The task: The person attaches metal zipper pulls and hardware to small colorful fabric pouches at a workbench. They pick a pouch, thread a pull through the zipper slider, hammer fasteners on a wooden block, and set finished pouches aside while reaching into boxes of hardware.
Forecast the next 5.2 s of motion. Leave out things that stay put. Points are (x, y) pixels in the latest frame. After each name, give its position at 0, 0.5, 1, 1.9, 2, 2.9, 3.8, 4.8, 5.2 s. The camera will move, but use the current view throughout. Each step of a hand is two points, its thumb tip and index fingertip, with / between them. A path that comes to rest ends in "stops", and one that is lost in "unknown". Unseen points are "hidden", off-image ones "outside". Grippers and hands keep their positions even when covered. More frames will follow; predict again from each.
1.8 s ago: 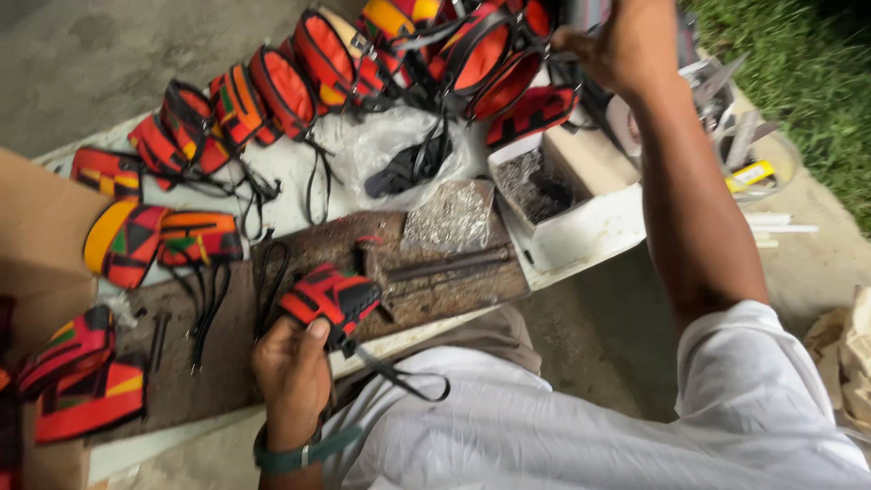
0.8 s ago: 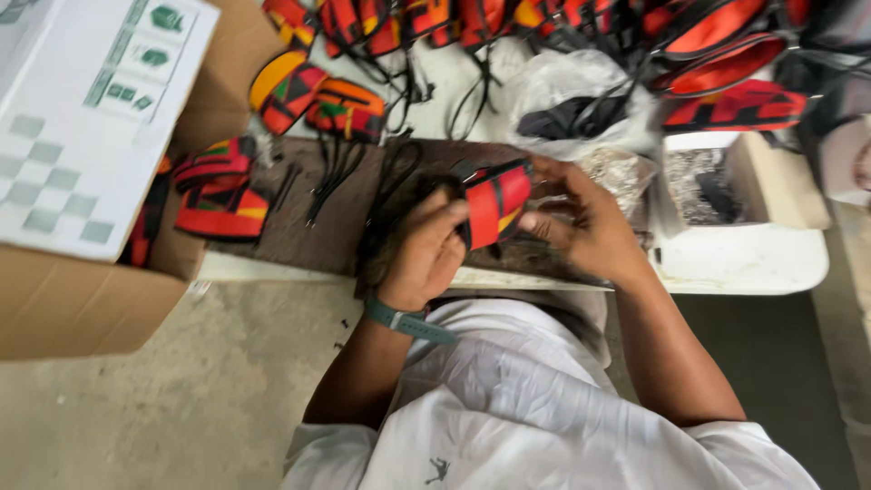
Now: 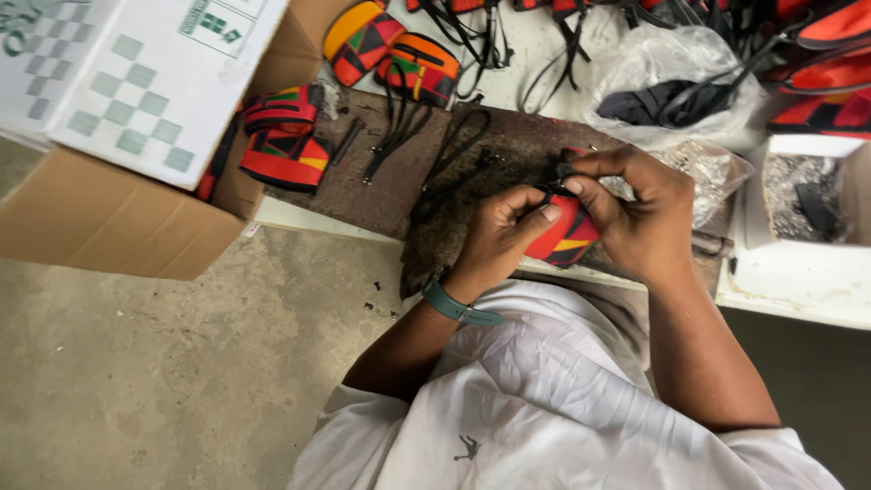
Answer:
red patterned pouch with black strap: (565, 229) (575, 243) (585, 241) (563, 246) (569, 227) (574, 196) (634, 188) (617, 205) (609, 205)
left hand: (554, 214)/(557, 213) (562, 213)/(565, 216) (574, 217)/(573, 214) (541, 221)/(539, 222) (536, 212)/(534, 210) (551, 180)/(549, 185) (608, 190)/(611, 187) (647, 238)/(644, 229) (580, 189)/(589, 187)
right hand: (572, 181)/(579, 163) (594, 216)/(597, 207) (601, 229)/(607, 215) (844, 194)/(830, 194) (834, 195)/(821, 203) (851, 184)/(861, 177) (643, 203)/(680, 189) (652, 235)/(694, 170) (635, 208)/(655, 161)

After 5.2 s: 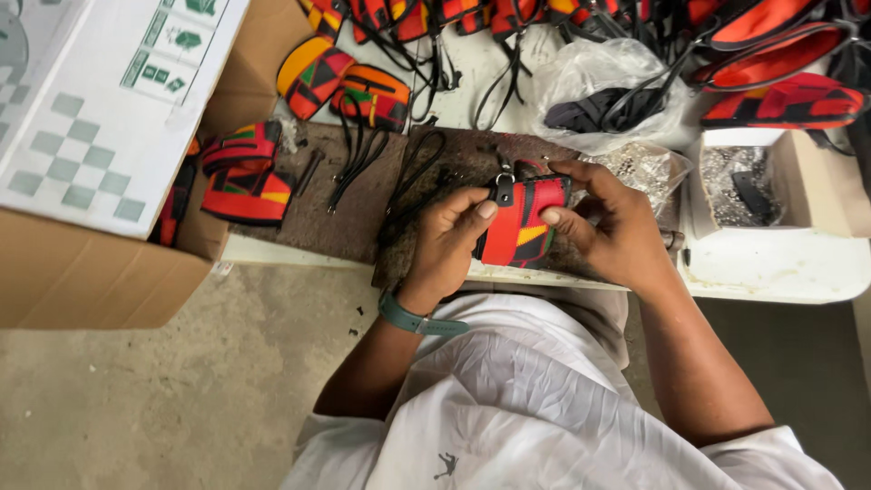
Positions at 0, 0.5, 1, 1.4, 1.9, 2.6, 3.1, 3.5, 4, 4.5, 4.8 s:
red patterned pouch with black strap: (523, 220) (534, 236) (542, 240) (518, 255) (530, 247) (443, 318) (451, 326) (479, 321) (529, 283) (534, 274) (478, 295)
left hand: (494, 208)/(505, 204) (507, 239)/(508, 234) (525, 241)/(518, 243) (488, 219)/(504, 235) (511, 248)/(511, 249) (425, 220)/(421, 225) (390, 194)/(385, 194) (648, 165)/(630, 162) (376, 121)/(371, 114) (285, 245)/(278, 240) (306, 174)/(302, 167)
right hand: (543, 222)/(557, 175) (533, 263)/(543, 211) (525, 266)/(532, 194) (522, 260)/(539, 182) (518, 270)/(540, 189) (469, 348)/(477, 320) (475, 362)/(494, 340) (495, 360)/(517, 338) (552, 315)/(575, 291) (561, 300)/(599, 282) (509, 321)/(534, 294)

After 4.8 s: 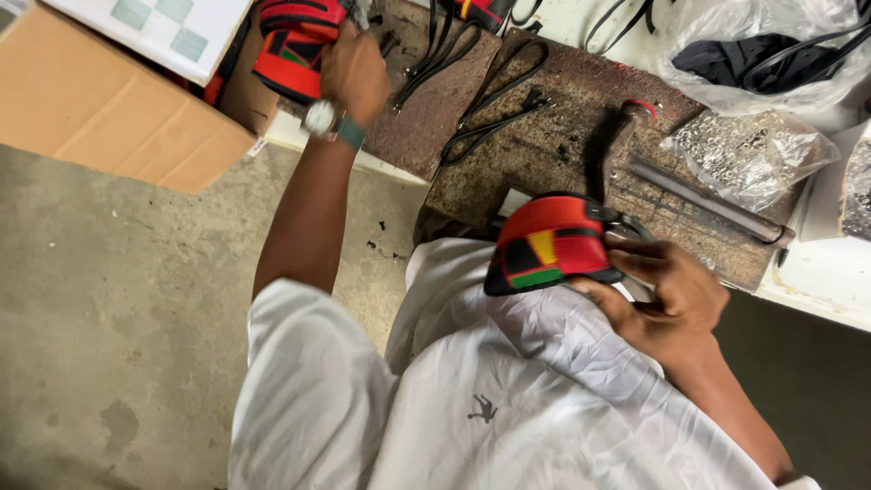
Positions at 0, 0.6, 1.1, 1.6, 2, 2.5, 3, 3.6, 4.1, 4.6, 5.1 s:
red patterned pouch with black strap: (551, 245) (501, 254) (503, 260) (498, 274) (474, 256) (472, 255) (468, 245) (475, 246) (486, 251) stops
claw hammer: (674, 185) (674, 185) (674, 185) (674, 185) (674, 185) (674, 185) (674, 185) (674, 185) (674, 185) (670, 196) (726, 114)
metal rivet punch: (385, 48) (502, 35) (604, 24) (583, 36) (474, 38) (443, 169) (452, 168) (470, 198) (481, 206) (497, 227) (491, 219)
left hand: (374, 60)/(371, 50) (538, 31)/(526, 14) (582, 36)/(593, 4) (569, 41)/(567, 33) (480, 63)/(475, 41) (447, 177)/(446, 164) (460, 174)/(457, 164) (477, 207)/(476, 191) (488, 218)/(490, 206) (497, 234)/(494, 220) (498, 230)/(498, 217)
right hand: (578, 281)/(619, 260) (522, 288)/(544, 262) (523, 295)/(546, 266) (522, 304)/(542, 274) (509, 271)/(520, 259) (504, 280)/(510, 242) (494, 280)/(495, 239) (495, 276)/(493, 241) (539, 271)/(541, 242) (652, 206)/(672, 189) (684, 143)/(708, 138)

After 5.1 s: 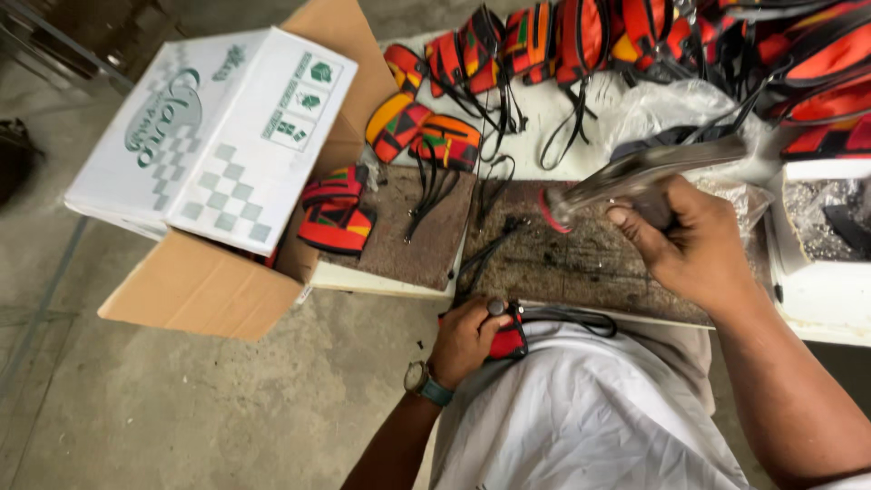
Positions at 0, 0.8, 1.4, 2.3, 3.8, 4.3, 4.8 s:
red patterned pouch with black strap: (501, 336) (500, 336) (506, 334) (500, 337) (482, 330) (504, 324) (504, 332)
claw hammer: (646, 188) (783, 136) (618, 229) (617, 250) stops
metal rivet punch: (497, 309) (500, 309) (500, 304) (500, 321) (387, 314) (488, 304) (496, 306)
left hand: (505, 317)/(502, 306) (505, 317)/(500, 309) (504, 310)/(502, 300) (519, 337)/(515, 296) (401, 317)/(389, 302) (503, 314)/(499, 305) (503, 315)/(507, 304)
right hand: (615, 215)/(633, 207) (813, 62)/(860, 2) (626, 253)/(608, 219) (576, 330)/(572, 313) (510, 364)/(504, 336) (506, 359)/(503, 339) (557, 309)/(576, 281)

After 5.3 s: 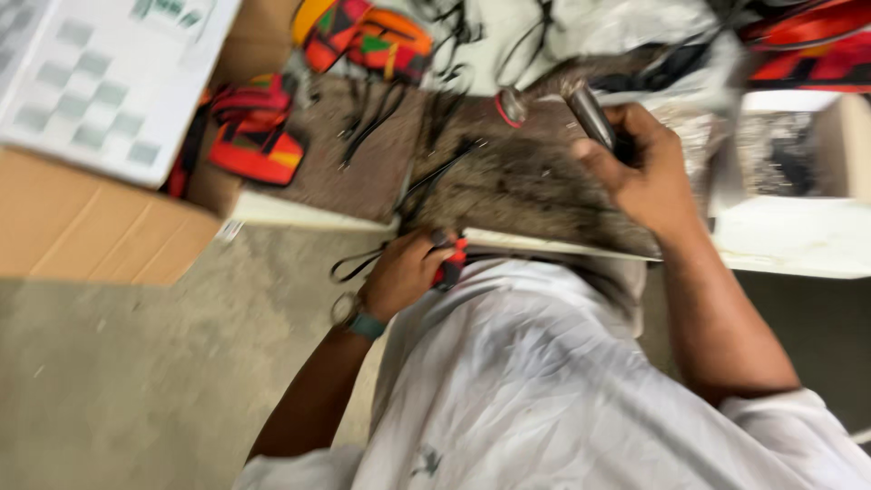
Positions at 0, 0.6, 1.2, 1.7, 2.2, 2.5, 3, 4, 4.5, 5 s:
red patterned pouch with black strap: (449, 264) (447, 262) (449, 260) (448, 260) (439, 261) (430, 264) (520, 248) outside outside outside
claw hammer: (588, 112) outside (583, 131) (603, 174) (621, 181) stops
metal rivet punch: (441, 240) (441, 238) (442, 238) (434, 237) (411, 221) (397, 217) (398, 126) (515, 166) (466, 138) (452, 138)
left hand: (448, 248)/(449, 237) (447, 249)/(447, 238) (448, 245)/(449, 235) (446, 244)/(446, 234) (423, 225)/(425, 221) (406, 221)/(409, 218) (411, 143)/(390, 147) (526, 171)/(506, 179) (471, 148)/(451, 149) (451, 155)/(435, 147)
right hand: (582, 146)/(594, 138) (721, 38)/(724, 12) (586, 163)/(592, 129) (608, 193)/(602, 163) (446, 286)/(448, 239) (442, 311)/(425, 256) (573, 269)/(564, 202) outside (838, 22)/outside (793, 88)/outside

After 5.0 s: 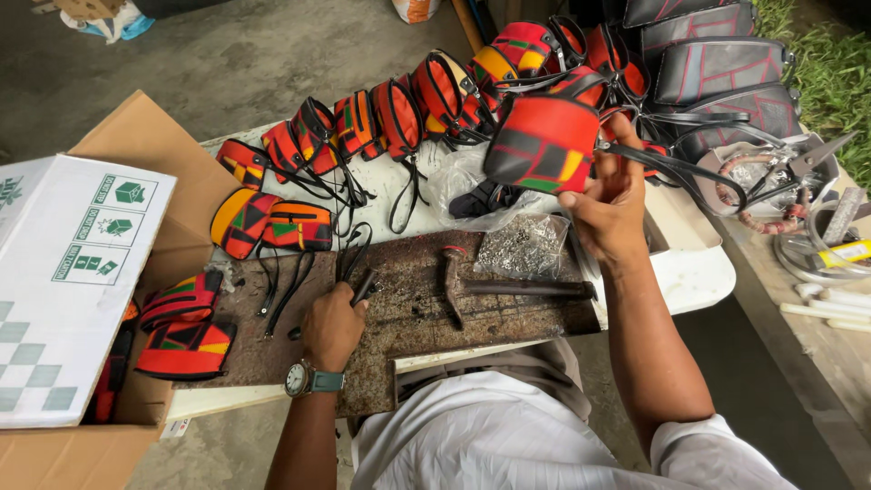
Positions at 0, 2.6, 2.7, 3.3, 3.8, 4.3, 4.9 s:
metal rivet punch: (363, 287) (349, 298) (349, 298) (349, 298) (349, 298) hidden hidden
orange patterned pouch with black stripe: (297, 226) (314, 200) (350, 210) (411, 301) (403, 341) (394, 329) (405, 308)
left hand: (367, 301)/(351, 299) (326, 249)/(329, 242) (349, 268)/(355, 261) (403, 283)/(378, 243) (412, 327)/(391, 314) (391, 315)/(380, 302) (400, 293)/(389, 281)

